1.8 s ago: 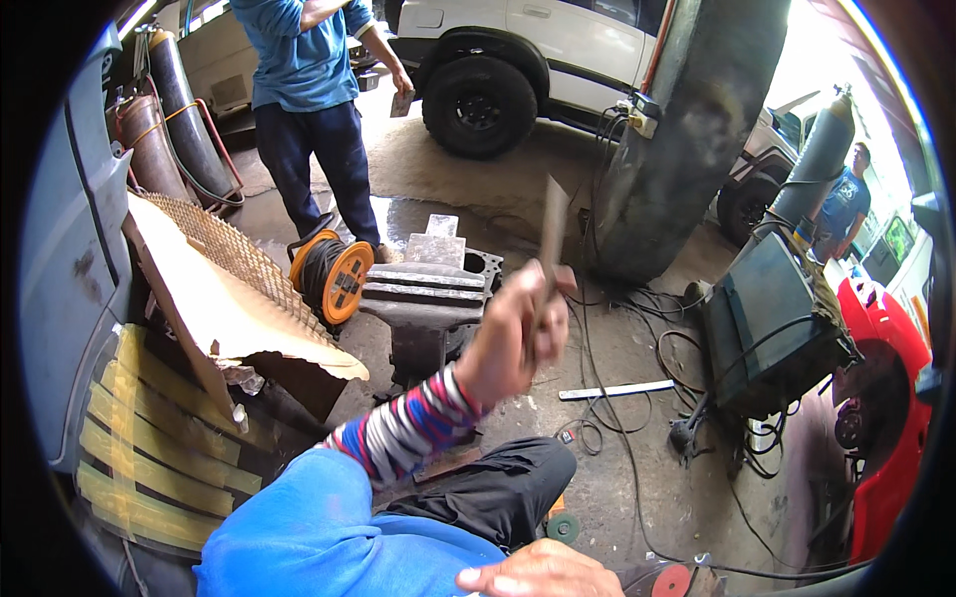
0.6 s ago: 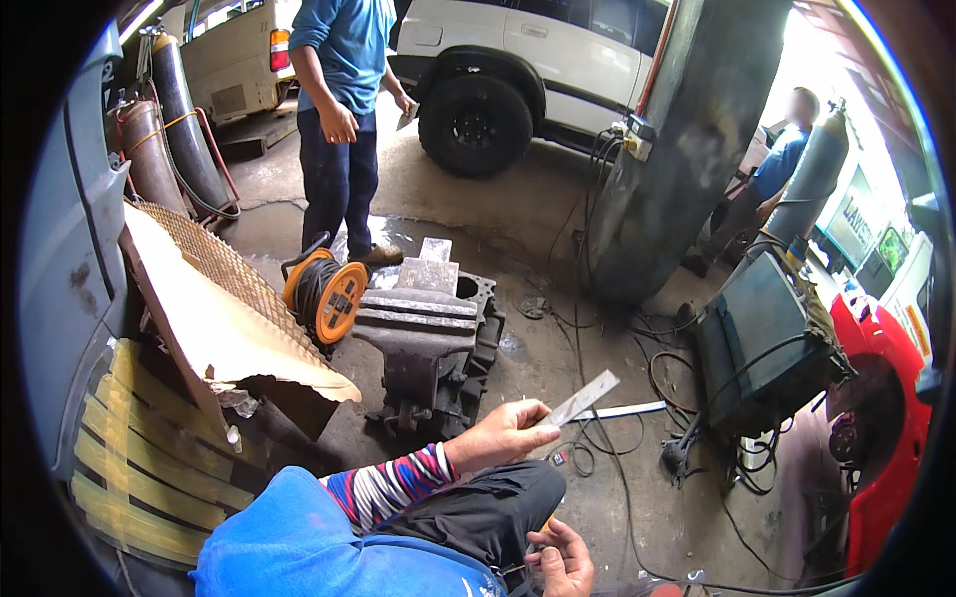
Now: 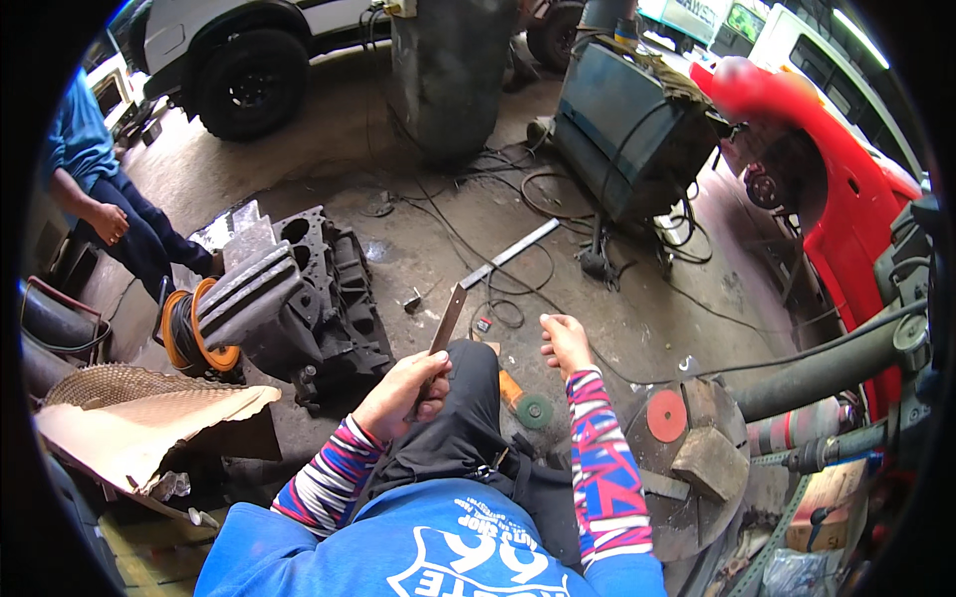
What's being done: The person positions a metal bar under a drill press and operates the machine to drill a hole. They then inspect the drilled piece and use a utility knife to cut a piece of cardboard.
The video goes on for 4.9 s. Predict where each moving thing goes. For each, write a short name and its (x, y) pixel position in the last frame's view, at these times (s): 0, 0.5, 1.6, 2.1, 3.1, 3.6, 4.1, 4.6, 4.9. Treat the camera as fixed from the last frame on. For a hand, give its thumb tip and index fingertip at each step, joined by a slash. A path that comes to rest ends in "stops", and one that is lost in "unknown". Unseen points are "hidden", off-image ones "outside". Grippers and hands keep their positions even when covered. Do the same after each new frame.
flat metal bar: (444, 334) (462, 322) (507, 386) (504, 431) (526, 445) (520, 453) (531, 443) (551, 456) (582, 436)
left hand: (443, 354)/(445, 368) (462, 340)/(463, 359) (499, 405)/(483, 407) (481, 354)/(478, 356) (512, 431)/(522, 386) (504, 464)/(522, 431) (518, 466)/(507, 445) (507, 399)/(514, 360) (440, 329)/(457, 318)
right hand: (544, 313)/(545, 320) (533, 330)/(542, 335) (536, 413)/(529, 411) (550, 439)/(541, 439) (550, 447)/(541, 446) (548, 453)/(539, 452) (561, 457)/(551, 447) (598, 459)/(582, 452) (640, 455)/(620, 444)

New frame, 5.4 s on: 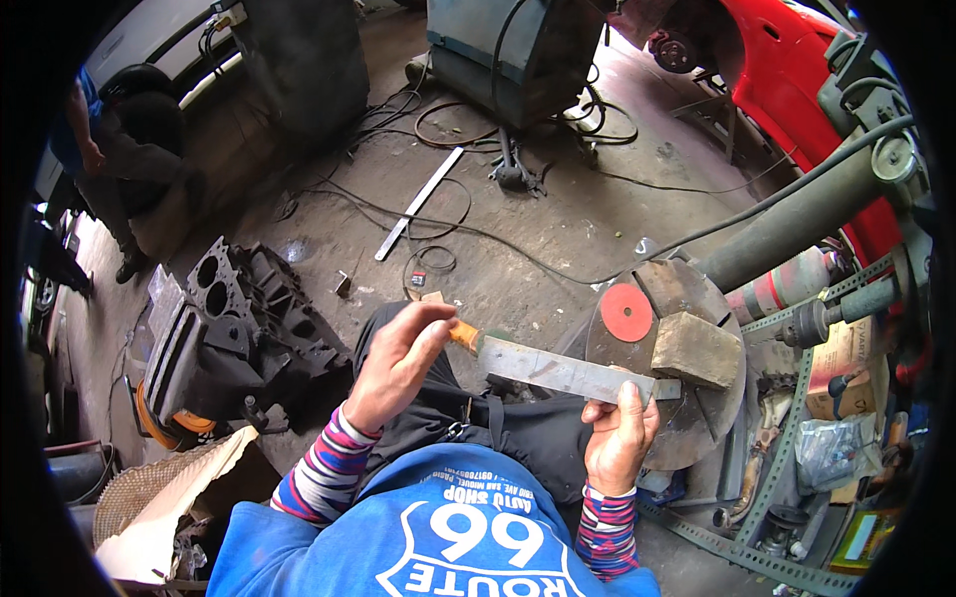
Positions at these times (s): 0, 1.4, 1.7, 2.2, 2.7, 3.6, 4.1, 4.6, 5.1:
flat metal bar: hidden (540, 393) (512, 379) (518, 392) (529, 405) (506, 389) (513, 389) (528, 397) (391, 419)
left hand: (447, 332)/(454, 322) (525, 423)/(511, 396) (506, 405)/(490, 381) (506, 418)/(493, 391) (518, 435)/(503, 414) (507, 418)/(483, 394) (512, 419)/(488, 397) (522, 427)/(497, 401) (405, 443)/(389, 418)

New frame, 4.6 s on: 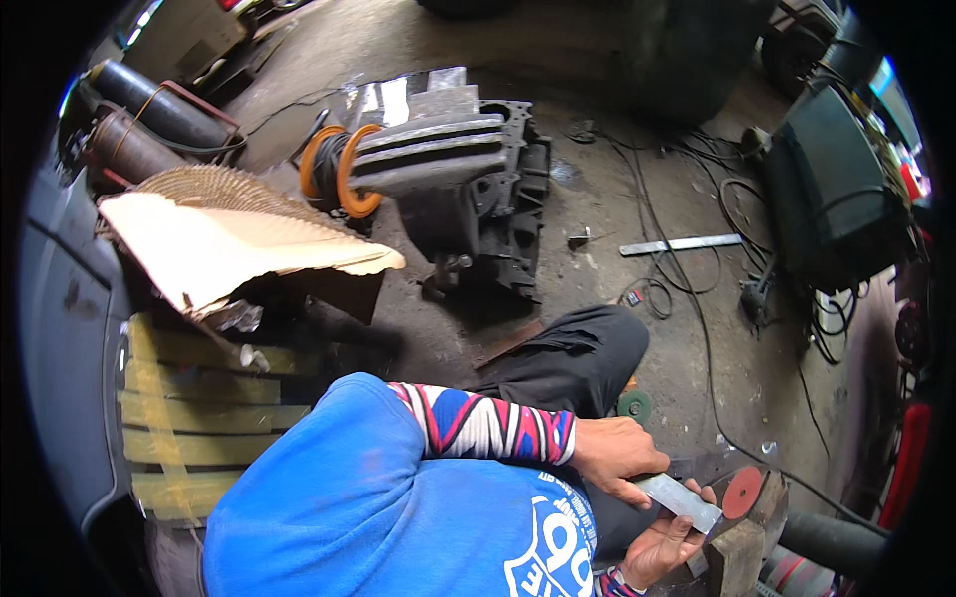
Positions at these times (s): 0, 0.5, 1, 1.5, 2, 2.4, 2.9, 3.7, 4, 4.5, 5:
flat metal bar: (663, 490) (590, 416) (290, 412) (312, 335) (347, 364) (336, 353) (245, 293) (239, 293) (242, 292) (250, 291) (264, 288)
large cardboard sheet: (224, 246) (224, 246) (224, 246) (224, 246) (245, 306) (217, 294) (189, 266) (190, 261) (187, 258) (187, 264) (202, 262)
left hand: (641, 505)/(640, 469) (573, 441)/(579, 408) (316, 423)/(328, 430) (327, 351)/(341, 369) (352, 371)/(352, 392) (341, 360)/(326, 365) (253, 287)/(264, 311) (247, 278)/(256, 296) (246, 284)/(254, 296) (253, 288)/(260, 299) (270, 288)/(275, 306)
right hand: (690, 519)/(707, 489) (619, 422)/(630, 379) (384, 402)/(376, 377) (390, 296)/(397, 273) (397, 266)/(391, 247) (393, 275)/(385, 263) (383, 256)/(377, 268) (360, 266)/(363, 270) (353, 269)/(360, 273) (326, 274)/(336, 279) (324, 303)/(329, 306)

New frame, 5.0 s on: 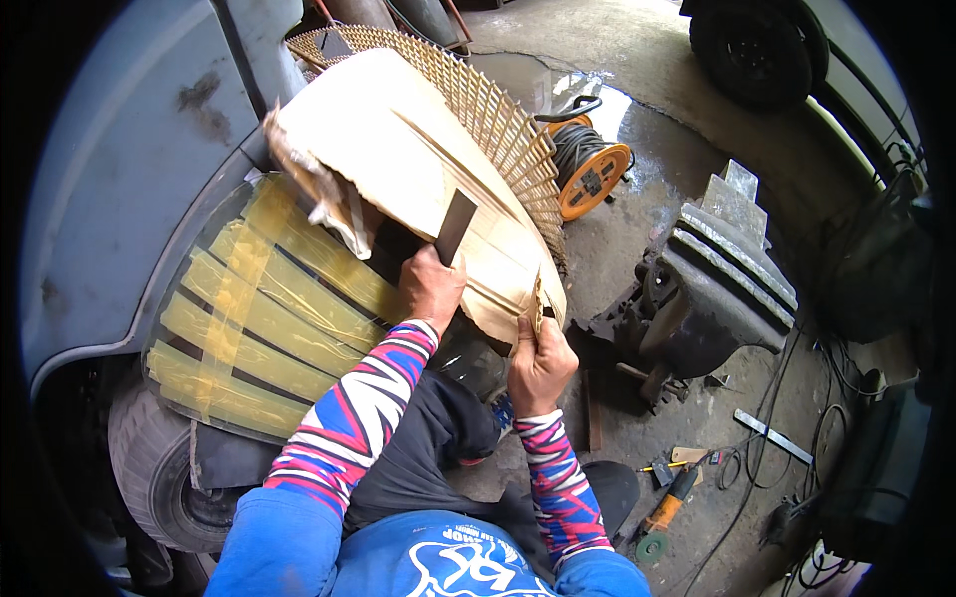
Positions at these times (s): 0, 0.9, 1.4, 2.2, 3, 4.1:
flat metal bar: (450, 239) (446, 218) (574, 413) outside (625, 440) (731, 566)
large cardboard sheet: (403, 164) (439, 174) (541, 405) stops
torn cardboard strip: hidden (589, 492) (697, 516) (692, 596) (691, 593) outside
left hand: (458, 245)/(447, 263) (480, 237)/(459, 253) (570, 423)/(585, 417) outside (647, 436)/(629, 454) outside/(705, 573)
right hand: (522, 320)/(526, 327) (675, 563)/(699, 537) (716, 582)/(732, 560) outside outside outside

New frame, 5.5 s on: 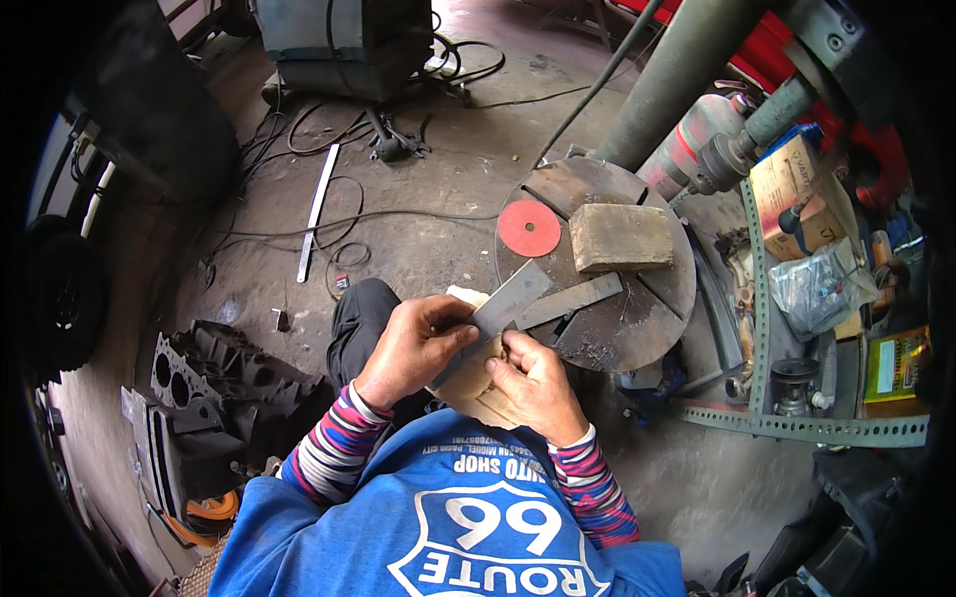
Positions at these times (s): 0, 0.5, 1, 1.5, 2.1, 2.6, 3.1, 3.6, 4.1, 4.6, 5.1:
flat metal bar: (490, 319) (490, 333) (516, 331) (517, 335) (517, 313) (543, 293) (411, 291) (419, 307) (411, 314) (426, 315) (437, 318)
torn cardboard strip: (475, 373) (466, 358) (452, 342) (453, 370) (490, 365) (510, 341) (408, 350) (409, 367) (403, 372) (412, 372) (419, 374)
left hand: (474, 334)/(470, 329) (474, 346)/(456, 292) (452, 345)/(466, 311) (449, 344)/(485, 353) (503, 369)/(482, 342) (528, 336)/(500, 297) (429, 333)/(408, 329) (434, 355)/(412, 341) (426, 358)/(402, 349) (437, 363)/(415, 348) (444, 367)/(425, 344)
right hand: (488, 362)/(489, 352) (491, 353)/(489, 355) (528, 325)/(519, 332) (524, 328)/(527, 357) (503, 328)/(503, 330) (522, 306)/(523, 307) (642, 269)/(653, 205) (656, 244)/(669, 237) (639, 269)/(669, 225) (663, 253)/(661, 245) (683, 245)/(649, 267)

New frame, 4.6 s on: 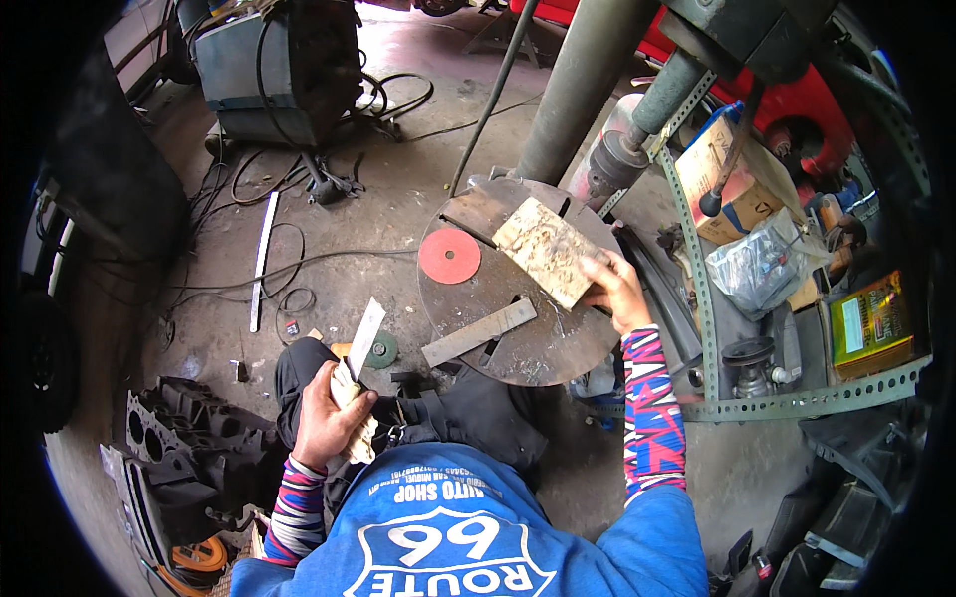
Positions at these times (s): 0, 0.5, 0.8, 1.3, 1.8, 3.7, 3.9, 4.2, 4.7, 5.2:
flat metal bar: (358, 352) (368, 353) (360, 353) (364, 353) (356, 344) (520, 251) stops
torn cardboard strip: (353, 407) (358, 408) (353, 409) (355, 410) (353, 404) (493, 289) (496, 290) stops
wooden block: (548, 251) (555, 249) (573, 248) (546, 249) stops
drill press feed handle: (730, 149) (730, 149) (730, 149) (730, 149) (730, 149) hidden (721, 122) (749, 123) (734, 98) (718, 108)
left hand: (374, 396)/(352, 384) (380, 399)/(361, 379) (375, 399)/(355, 383) (378, 396)/(355, 385) (373, 389)/(354, 374) (514, 283)/(480, 263) (505, 289)/(490, 270) (513, 289)/(480, 270) (509, 299)/(488, 277) (502, 307)/(491, 281)
right hand: (586, 260)/(586, 252) (610, 248)/(579, 275) (606, 259)/(629, 251) (562, 284)/(592, 243) (685, 250)/(699, 226) unknown

